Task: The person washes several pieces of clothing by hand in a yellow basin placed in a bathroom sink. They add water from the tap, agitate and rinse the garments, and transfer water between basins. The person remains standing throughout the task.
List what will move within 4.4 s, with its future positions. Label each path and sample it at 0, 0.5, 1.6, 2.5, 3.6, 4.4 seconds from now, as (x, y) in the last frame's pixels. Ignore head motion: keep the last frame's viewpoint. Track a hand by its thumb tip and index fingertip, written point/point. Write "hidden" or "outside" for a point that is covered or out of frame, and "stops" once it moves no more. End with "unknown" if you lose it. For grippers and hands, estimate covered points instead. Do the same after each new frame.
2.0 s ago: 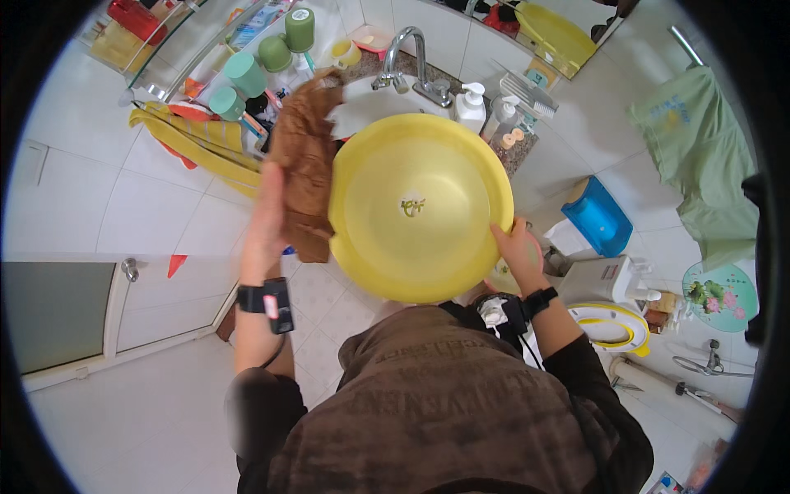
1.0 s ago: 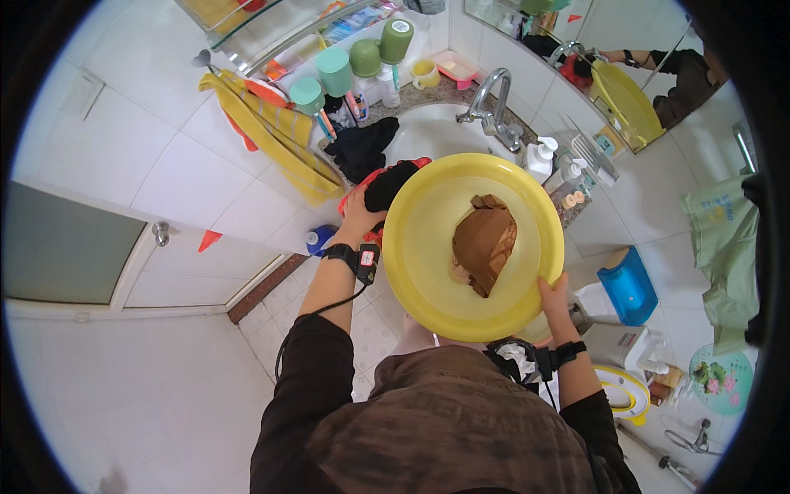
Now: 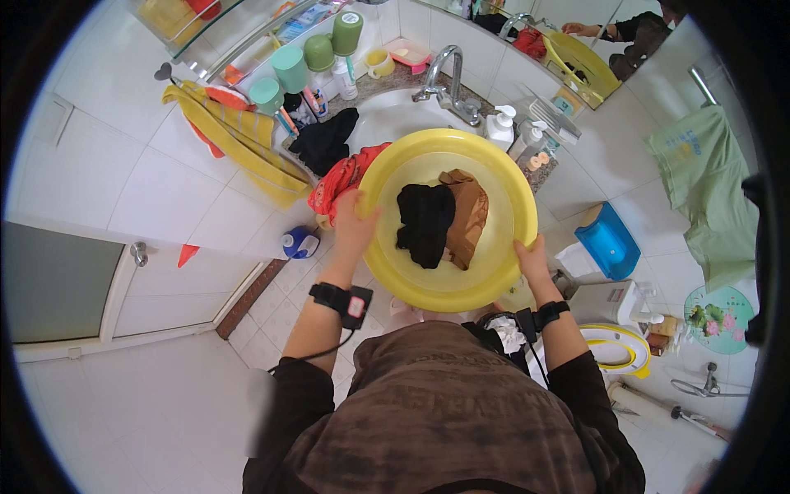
red patterned clothes: (342, 180) (353, 177) (292, 155) (447, 228) (453, 250) (453, 250)
left hand: (380, 210)/(360, 191) (368, 211)/(339, 169) (264, 166)/(252, 140) (424, 238)/(418, 210) (388, 262)/(366, 233) (415, 158)/(431, 153)
right hand: (514, 240)/(526, 236) (522, 245)/(532, 241) (516, 240)/(528, 239) (510, 238)/(523, 236) (457, 107)/(458, 110) (442, 153)/(434, 152)

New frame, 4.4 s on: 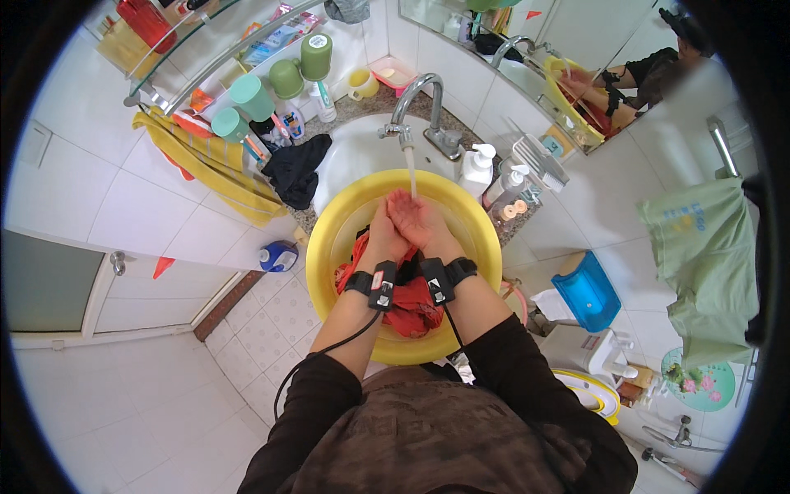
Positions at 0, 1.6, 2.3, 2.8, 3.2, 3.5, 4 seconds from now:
left hand: (381, 196)/(399, 191) (408, 180)/(416, 189) (438, 218)/(424, 188) (407, 183)/(423, 190) (400, 192)/(427, 186) (410, 187)/(436, 196) (413, 202)/(423, 201)
right hand: (410, 192)/(402, 191) (408, 193)/(399, 197) (406, 205)/(406, 208) (402, 199)/(403, 206) (406, 175)/(403, 193) (403, 188)/(409, 198) (424, 216)/(417, 205)

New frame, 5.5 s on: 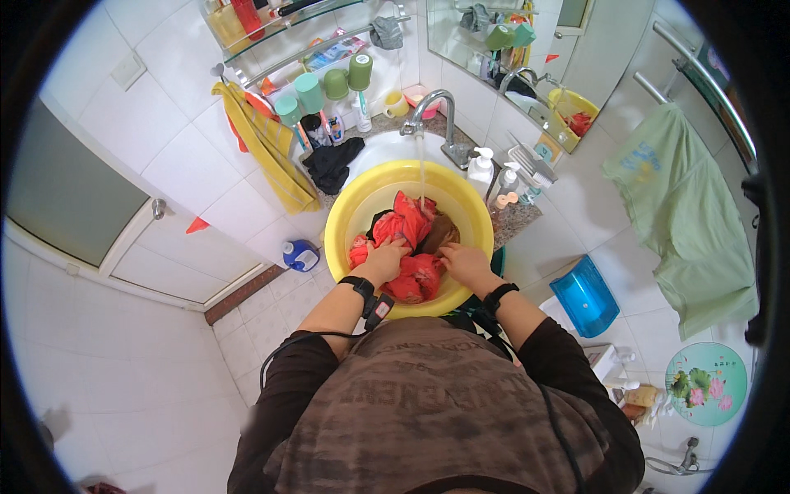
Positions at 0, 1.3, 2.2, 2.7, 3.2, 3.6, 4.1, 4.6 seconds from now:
red patterned clothes: (404, 245) (418, 248) (408, 230) (392, 246) (417, 225) (431, 220) (419, 183) (419, 158)
left hand: (395, 271)/(408, 250) (402, 245)/(408, 220) (389, 188)/(388, 179) (359, 206)/(360, 206) (359, 213)/(362, 213) (421, 245)/(412, 208) (391, 151)/(397, 134) (379, 125)/(373, 107)
right hand: (444, 260)/(443, 251) (446, 267)/(447, 256) (445, 258)/(448, 236) (421, 262)/(416, 236) (486, 201)/(472, 187) (478, 195)/(458, 177) (466, 208)/(458, 190) (474, 182)/(465, 156)

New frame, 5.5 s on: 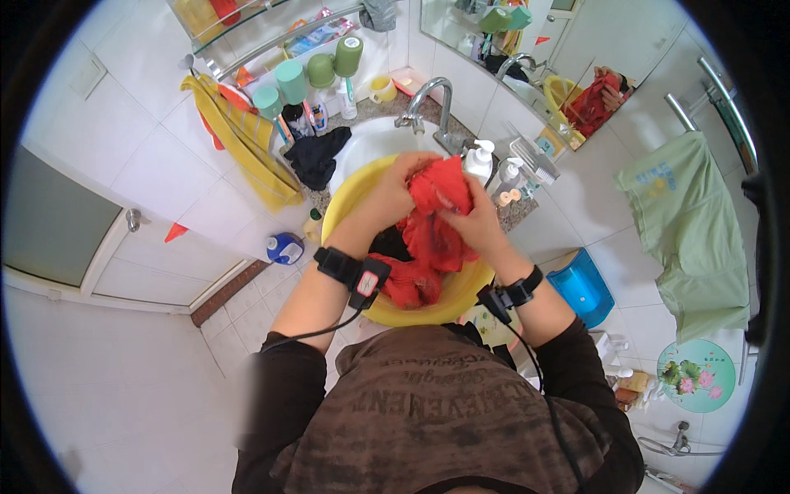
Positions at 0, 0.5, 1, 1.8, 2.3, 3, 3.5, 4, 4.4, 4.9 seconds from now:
red patterned clothes: (434, 216) (449, 189) (402, 244) stops
left hand: (438, 195)/(438, 154) (341, 242)/(318, 218) (346, 248)/(330, 227) (356, 242)/(335, 229) (354, 243)/(330, 227) (348, 256)/(324, 227) stops
right hand: (436, 210)/(452, 171) (445, 166)/(462, 135) (387, 255)/(379, 222) (413, 266)/(395, 255) (414, 264)/(398, 250) (460, 256)/(477, 229) (475, 258)/(495, 233) stops

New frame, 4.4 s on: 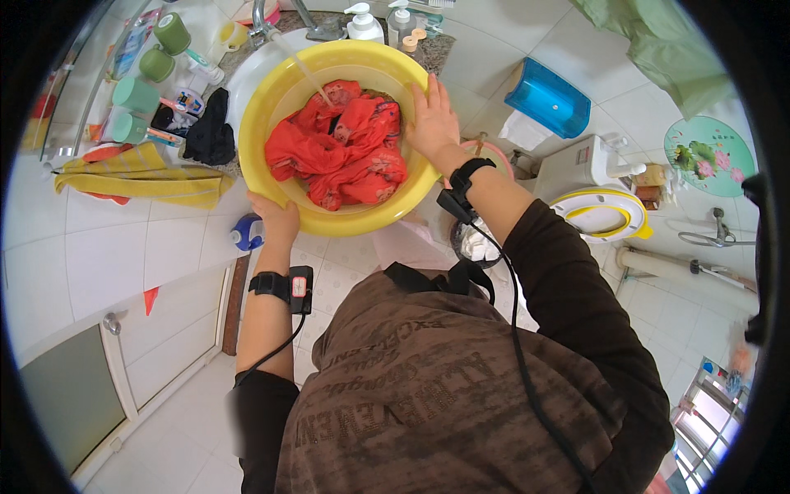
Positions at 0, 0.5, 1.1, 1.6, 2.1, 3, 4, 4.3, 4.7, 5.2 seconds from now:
yellow plastic basin: (341, 137) (341, 138) (348, 119) (338, 121) (362, 110) (391, 111) (373, 111) (368, 112) (362, 116) (342, 134)
white door with frosted glass: (115, 373) (115, 373) (115, 373) (115, 373) (115, 373) (118, 375) (148, 427) (170, 449) (191, 473) (184, 479)
left hand: (288, 203)/(247, 191) (292, 200)/(249, 191) (309, 216)/(286, 210) (308, 366)/(291, 370) (192, 335)/(188, 342) (128, 313)/(126, 312) (199, 395)/(193, 396) (217, 418)/(207, 425) (240, 424)/(227, 437) (260, 413)/(254, 416)
right hand: (413, 123)/(416, 84) (411, 123)/(417, 83) (415, 114)/(416, 77) (370, 221)/(357, 197) (389, 210)/(382, 190) (424, 210)/(417, 187) (409, 210)/(393, 187) (410, 208)/(394, 186) (431, 212)/(419, 188) (436, 214)/(431, 197)

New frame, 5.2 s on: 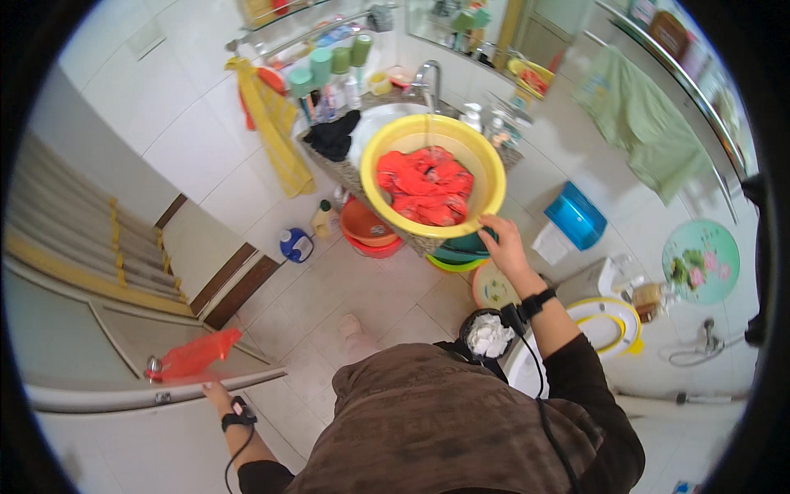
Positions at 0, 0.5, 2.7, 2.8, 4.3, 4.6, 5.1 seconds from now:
left hand: (216, 374)/(206, 375) (322, 309)/(313, 295) (469, 258)/(474, 247) (470, 268)/(475, 258) (305, 303)/(304, 301) (288, 314)/(287, 312) (295, 333)/(294, 332)
right hand: (482, 233)/(482, 221) (472, 227)/(481, 202) outside outside (446, 489)/(447, 490) (464, 459)/(479, 466) (489, 465)/(506, 472)

